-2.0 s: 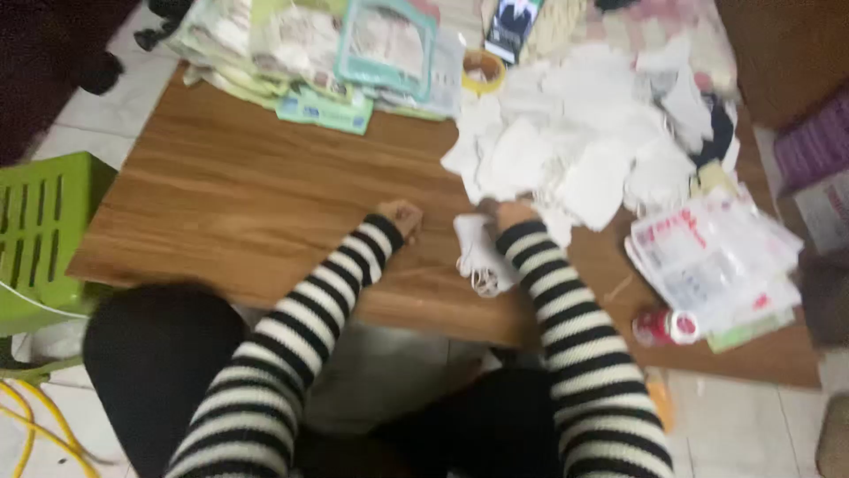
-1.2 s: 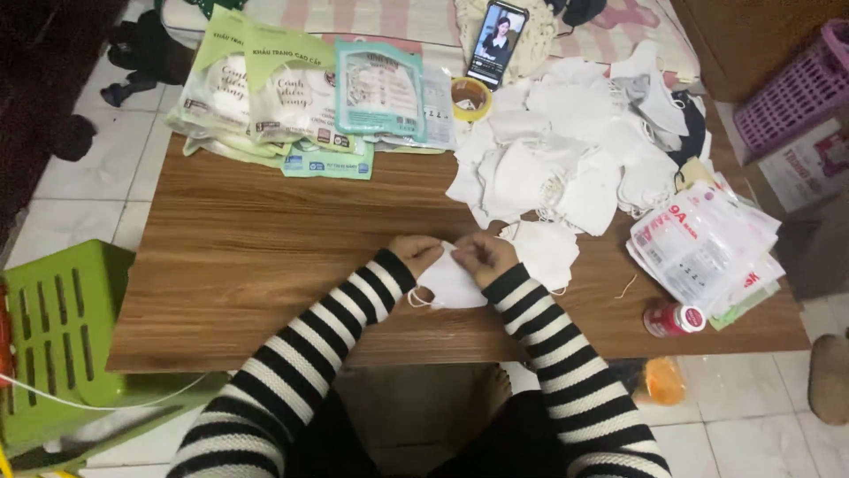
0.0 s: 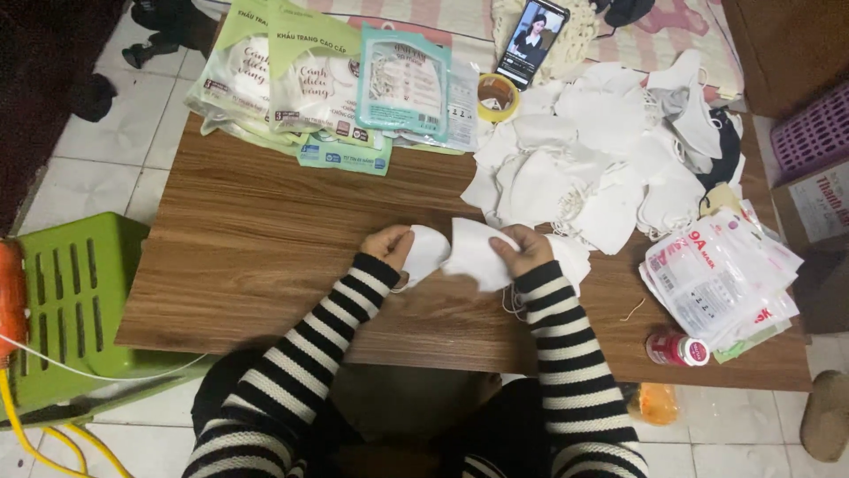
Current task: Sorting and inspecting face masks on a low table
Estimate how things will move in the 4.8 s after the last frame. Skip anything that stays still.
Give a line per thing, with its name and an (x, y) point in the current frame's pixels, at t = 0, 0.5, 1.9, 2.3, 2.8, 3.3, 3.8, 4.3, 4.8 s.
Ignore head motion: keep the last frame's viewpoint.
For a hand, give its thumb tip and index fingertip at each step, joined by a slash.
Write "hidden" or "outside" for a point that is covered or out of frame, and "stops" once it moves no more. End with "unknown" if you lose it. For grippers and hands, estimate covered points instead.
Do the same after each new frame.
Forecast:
stack of white face masks: (423, 255) (424, 260) (404, 251) (403, 251) (411, 284) (404, 250) (405, 255) (420, 269) (414, 263)
white face mask: (478, 254) (429, 259) hidden hidden hidden hidden hidden hidden hidden
white face mask: hidden hidden (466, 264) (457, 267) (427, 285) hidden hidden hidden hidden
white face mask: hidden hidden hidden hidden hidden (470, 262) (463, 268) (425, 267) hidden
left hand: (409, 236)/(414, 233) (407, 233)/(412, 230) (383, 231)/(386, 230) (387, 235)/(392, 232) (411, 254)/(417, 249) (383, 228)/(386, 223) (384, 234)/(387, 229) (401, 247)/(403, 241) (399, 244)/(404, 238)
right hand: (486, 243)/(492, 237) (441, 243)/(448, 242) (471, 255)/(476, 239) (453, 259)/(465, 241) (425, 269)/(435, 258) (477, 254)/(491, 241) (478, 251)/(480, 248) (440, 250)/(445, 242) (447, 241)/(450, 234)

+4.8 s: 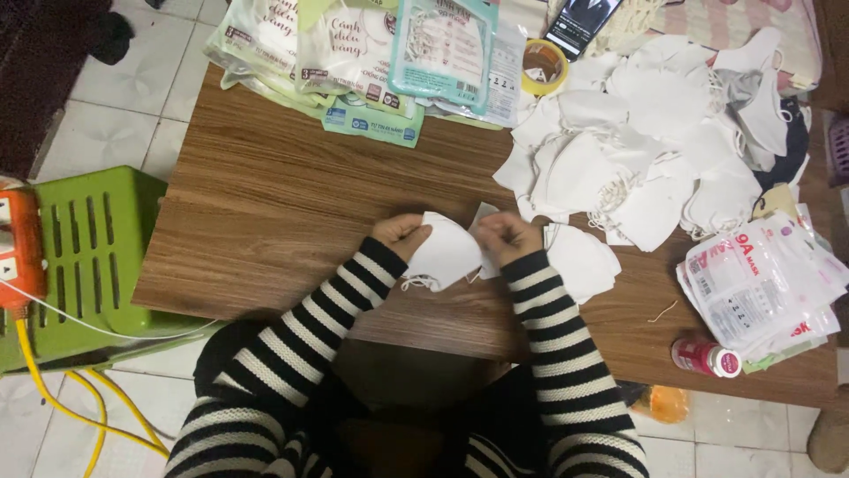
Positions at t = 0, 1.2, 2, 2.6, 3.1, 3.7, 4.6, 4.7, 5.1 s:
stack of white face masks: (442, 251) (436, 266) (436, 270) (437, 270) (436, 268) (441, 262) (421, 249) (413, 240) (434, 254)
white face mask: (486, 236) (486, 236) (486, 236) (486, 236) (486, 236) (486, 236) (478, 270) (477, 246) (427, 260)
left hand: (428, 230)/(433, 223) (419, 239)/(426, 233) (420, 242)/(426, 237) (421, 243)/(428, 237) (418, 242)/(425, 238) (423, 234)/(430, 228) (401, 219)/(404, 214) (397, 215)/(402, 213) (411, 221)/(415, 215)
right hand: (479, 229)/(483, 221) (612, 41)/outside (611, 45)/outside (579, 61)/outside (600, 40)/outside (544, 139)/(544, 131) (500, 242)/(509, 233) (516, 227)/(520, 222) (458, 228)/(463, 222)

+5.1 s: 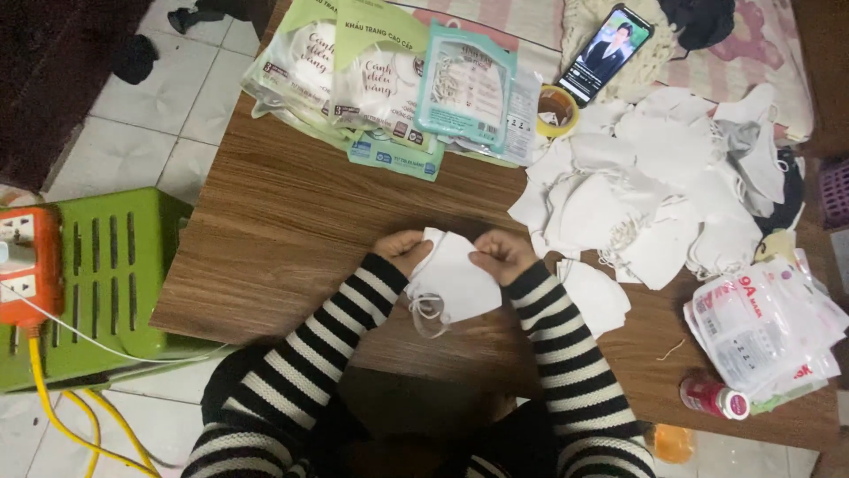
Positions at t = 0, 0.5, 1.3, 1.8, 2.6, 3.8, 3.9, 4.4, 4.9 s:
stack of white face masks: (448, 276) (436, 286) (435, 280) (436, 285) (440, 285) (452, 311) (450, 309) (446, 294) (440, 289)
white face mask: hidden hidden hidden hidden hidden (513, 284) (513, 284) (511, 266) (504, 289)
left hand: (429, 244)/(431, 239) (422, 258)/(422, 252) (417, 258)/(423, 250) (418, 262)/(425, 254) (422, 264)/(428, 256) (438, 279)/(438, 276) (436, 277)/(435, 273) (431, 266)/(430, 263) (428, 263)/(430, 262)
right hand: (471, 253)/(475, 247) (533, 135)/(539, 108) (577, 91)/(592, 48) (586, 84)/(619, 21) (537, 112)/(546, 86) (510, 296)/(532, 261) (501, 286)/(524, 253) (505, 272)/(528, 246) (489, 282)/(505, 274)

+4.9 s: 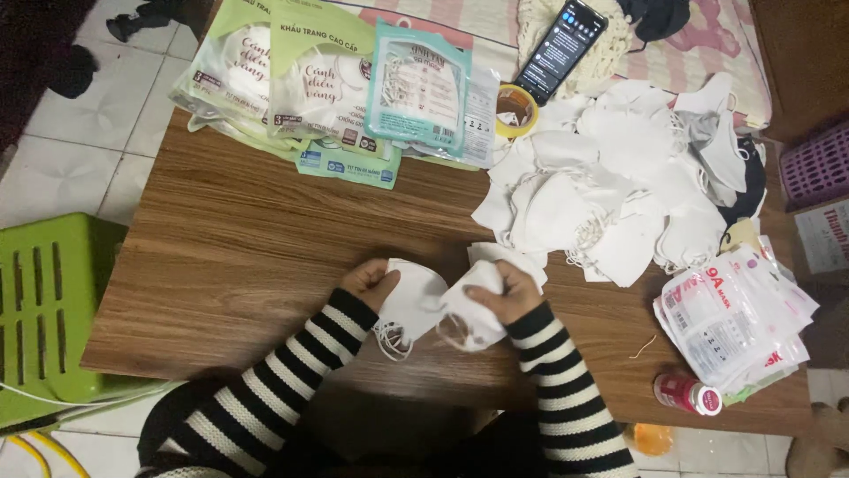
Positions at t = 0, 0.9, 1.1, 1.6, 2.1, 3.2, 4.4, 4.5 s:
stack of white face masks: (410, 303) (425, 314) (424, 307) (421, 306) (417, 302) (425, 311) stops
white face mask: (475, 305) (430, 312) hidden hidden hidden hidden hidden hidden
white face mask: hidden (495, 273) (495, 273) (495, 273) (493, 277) (431, 314) hidden hidden
white face mask: hidden hidden hidden hidden hidden (487, 275) (438, 311) (432, 313)
left hand: (397, 275)/(398, 274) (405, 291)/(407, 277) (398, 283)/(392, 249) (401, 287)/(410, 276) (399, 284)/(409, 278) (414, 287)/(404, 297) (410, 283)/(413, 284) (410, 286)/(417, 288)
right hand: (460, 295)/(478, 285) (449, 290)/(463, 274) (498, 284)/(518, 258) (497, 284)/(522, 252) (505, 271)/(519, 261) (490, 281)/(507, 248) (449, 290)/(456, 278) (441, 293)/(447, 281)

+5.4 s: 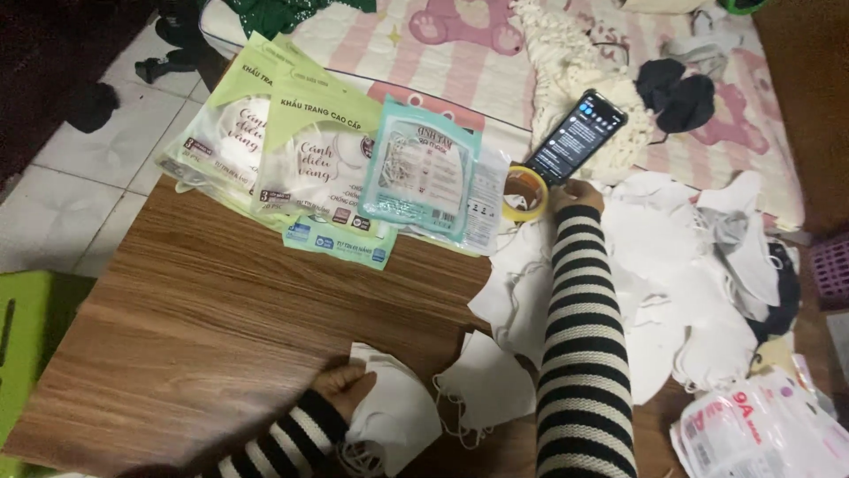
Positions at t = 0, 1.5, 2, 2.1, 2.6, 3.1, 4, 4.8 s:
right hand: (555, 191)/(569, 187) (577, 164)/(593, 104) (572, 170)/(571, 158) (580, 169)/(579, 159) (572, 161)/(588, 103) (586, 177)/(593, 149) (559, 190)/(556, 166) (567, 182)/(582, 142)

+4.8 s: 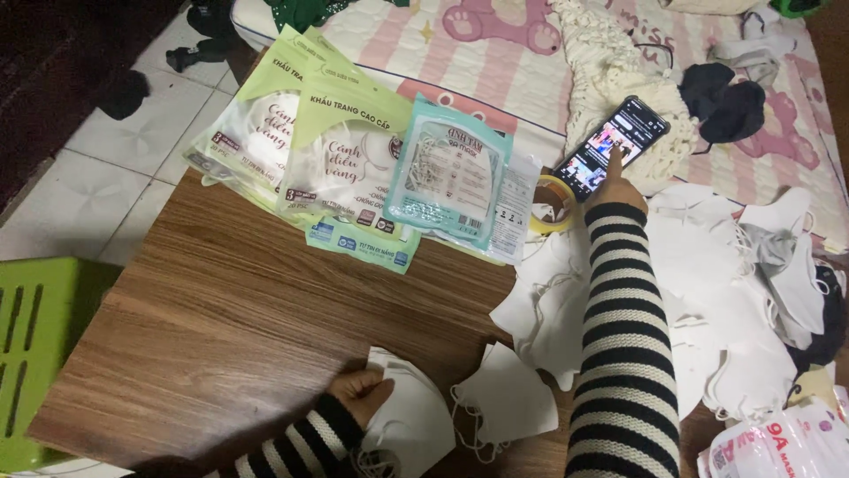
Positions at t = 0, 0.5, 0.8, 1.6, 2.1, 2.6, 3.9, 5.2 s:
stack of white face masks: (407, 414) (409, 407) (414, 406) (405, 419) (406, 412) (391, 409) (415, 427) (425, 412)
white face mask: (508, 394) (508, 394) (508, 394) (494, 388) (502, 420) (455, 432) (422, 438) hidden
left hand: (389, 386)/(392, 393) (390, 376)/(390, 372) (399, 366)/(396, 363) (392, 378)/(395, 379) (383, 372)/(388, 371) (387, 374)/(392, 370) (408, 392)/(408, 391) (403, 384)/(401, 388)
right hand: (600, 187)/(619, 146) (576, 275)/(585, 249) (523, 376)/(534, 353) (496, 401)/(539, 358) (533, 412)/(542, 404) (491, 418)/(491, 387) (452, 408)/(454, 393) (573, 196)/(607, 146)

